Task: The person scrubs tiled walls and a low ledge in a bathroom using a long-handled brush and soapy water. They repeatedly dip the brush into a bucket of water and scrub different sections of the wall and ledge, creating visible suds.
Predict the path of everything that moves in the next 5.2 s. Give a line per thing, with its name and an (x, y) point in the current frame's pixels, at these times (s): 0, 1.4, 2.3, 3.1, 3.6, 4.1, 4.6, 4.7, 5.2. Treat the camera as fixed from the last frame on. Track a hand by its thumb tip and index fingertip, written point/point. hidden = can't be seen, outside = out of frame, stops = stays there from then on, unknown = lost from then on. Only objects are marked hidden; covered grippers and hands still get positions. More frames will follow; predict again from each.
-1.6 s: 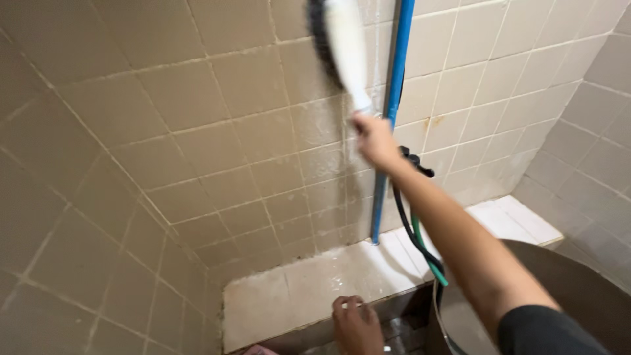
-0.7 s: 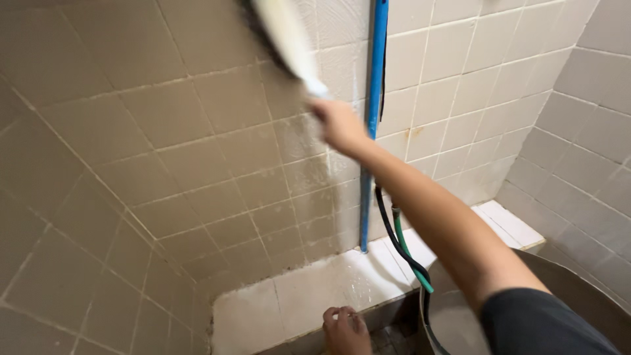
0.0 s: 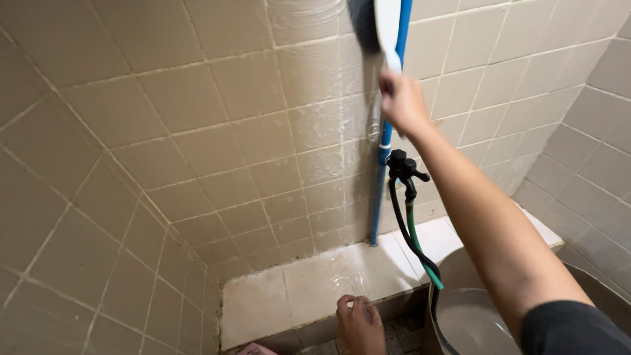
white scrub brush with dark bristles: (386, 35) (327, 21) (356, 49) (363, 125) (366, 130) (386, 131) (398, 60) (402, 62) (389, 119)
left hand: (372, 311)/(367, 304) (365, 313)/(366, 311) (368, 314)/(366, 304) (363, 313)/(359, 303) (367, 315)/(363, 304) (362, 318)/(358, 307) (361, 321)/(360, 312) (357, 318)/(358, 311) (367, 314)/(364, 306)
right hand: (392, 93)/(385, 90) (354, 82)/(348, 86) (348, 110)/(341, 104) (366, 171)/(359, 166) (373, 183)/(364, 174) (374, 180)/(370, 175) (382, 84)/(374, 70) (388, 93)/(383, 75) (373, 169)/(367, 160)

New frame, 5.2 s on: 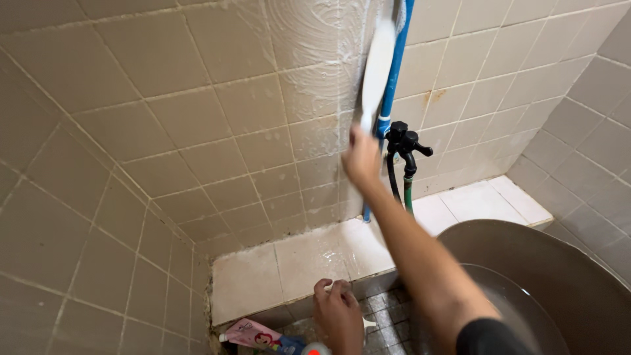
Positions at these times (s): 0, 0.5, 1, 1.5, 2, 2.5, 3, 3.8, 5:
white scrub brush with dark bristles: (373, 91) (373, 134) (357, 169) (387, 12) (379, 53) outside outside outside outside
left hand: (347, 292)/(345, 284) (343, 289)/(343, 282) (341, 292)/(340, 283) (328, 294)/(329, 288) (339, 299)/(340, 291) (342, 297)/(342, 287) (347, 291)/(347, 284) (348, 296)/(348, 286) (341, 302)/(347, 291)
right hand: (355, 145)/(349, 136) (357, 185)/(351, 179) (346, 211)/(342, 205) outside (365, 121)/(361, 111) (385, 47)/(375, 34) (389, 11)/(385, 4) outside (361, 39)/(349, 32)

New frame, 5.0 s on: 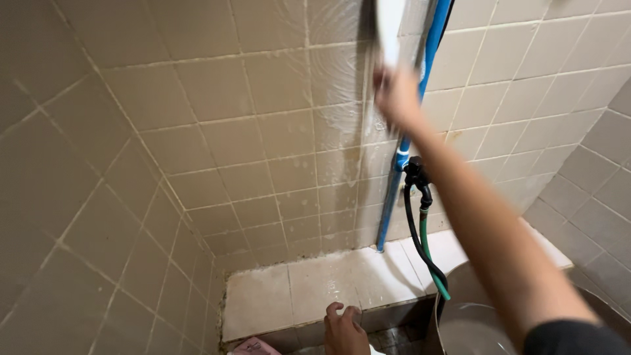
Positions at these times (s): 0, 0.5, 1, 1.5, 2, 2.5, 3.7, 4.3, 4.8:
white scrub brush with dark bristles: (388, 32) (360, 35) (354, 149) (358, 77) (341, 164) (336, 93) (320, 136) (319, 109) (329, 147)
right hand: (384, 83)/(375, 76) (356, 88)/(350, 83) (367, 201)/(359, 201) (349, 44)/(340, 42) (351, 216)/(348, 220) (326, 46)/(318, 45) (332, 192)/(328, 192) (308, 65)/(297, 63) (333, 201)/(330, 202)

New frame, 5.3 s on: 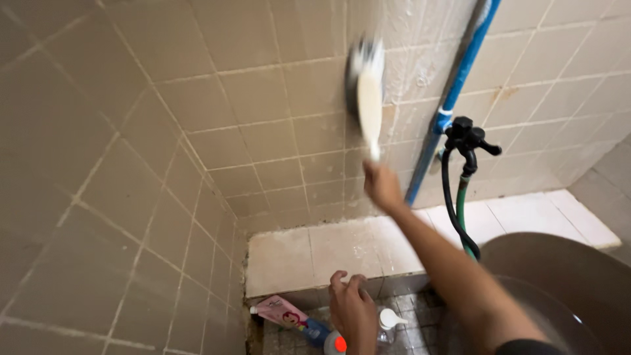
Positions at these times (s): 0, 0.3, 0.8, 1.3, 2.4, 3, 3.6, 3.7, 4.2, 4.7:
white scrub brush with dark bristles: (369, 113) (356, 179) (383, 173) (381, 178) (413, 161) (411, 164) (412, 161) (399, 200) (399, 266) (400, 252)
left hand: (360, 292)/(363, 282) (362, 293)/(363, 278) (359, 294)/(360, 281) (364, 298)/(366, 284) (369, 299)/(371, 284) (369, 302)/(373, 289) (372, 303)/(376, 289) stops
right hand: (367, 171)/(363, 167) (367, 224)/(360, 218) (372, 212)/(369, 212) (375, 224)/(373, 224) (397, 207)/(394, 209) (393, 211)/(391, 212) (392, 208)/(389, 205) (382, 237)/(380, 236) (403, 280)/(410, 265) (408, 260)/(398, 262)

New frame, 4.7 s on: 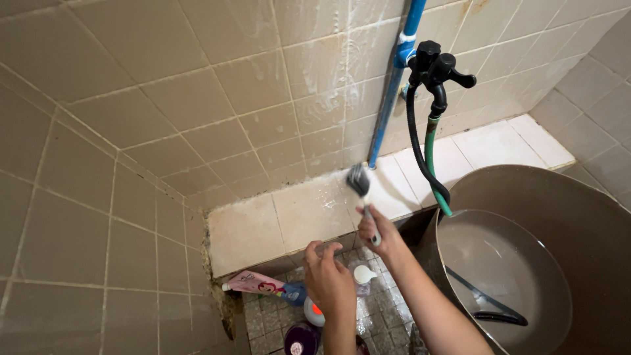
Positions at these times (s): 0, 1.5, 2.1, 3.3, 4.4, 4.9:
white scrub brush with dark bristles: (364, 199) (360, 145) (356, 154) (330, 152) (350, 208) (360, 186)
left hand: (335, 265)/(338, 249) (348, 257)/(348, 244) (354, 258)/(354, 243) (362, 256)/(363, 244) (366, 253)/(368, 251) (365, 251)/(369, 253)
right hand: (372, 206)/(363, 210) (354, 156)/(364, 157) (346, 163)/(356, 162) (331, 160)/(339, 157) (366, 221)/(364, 228) (375, 205)/(370, 212)

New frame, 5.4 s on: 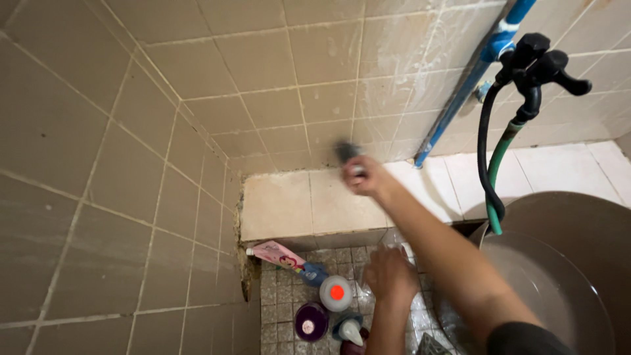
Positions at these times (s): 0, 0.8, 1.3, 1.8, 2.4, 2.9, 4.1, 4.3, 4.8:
white scrub brush with dark bristles: (352, 162) (332, 138) (314, 132) (410, 107) (422, 86) (320, 79) (429, 97) outside (424, 67)
left hand: (404, 257)/(399, 260) (410, 257)/(412, 256) (399, 257)/(404, 260) (399, 270)/(399, 266) (411, 275)/(414, 278) (412, 274)/(415, 276) (411, 274)/(415, 278) (408, 276)/(411, 280) (400, 260)/(400, 264)
right hand: (349, 165)/(355, 167) (348, 133)/(354, 134) (331, 134)/(336, 137) (417, 107)/(432, 109) (448, 74)/(467, 79) (329, 71)/(340, 74) (407, 152)/(426, 129) (435, 79)/(464, 54) (405, 129)/(420, 118)

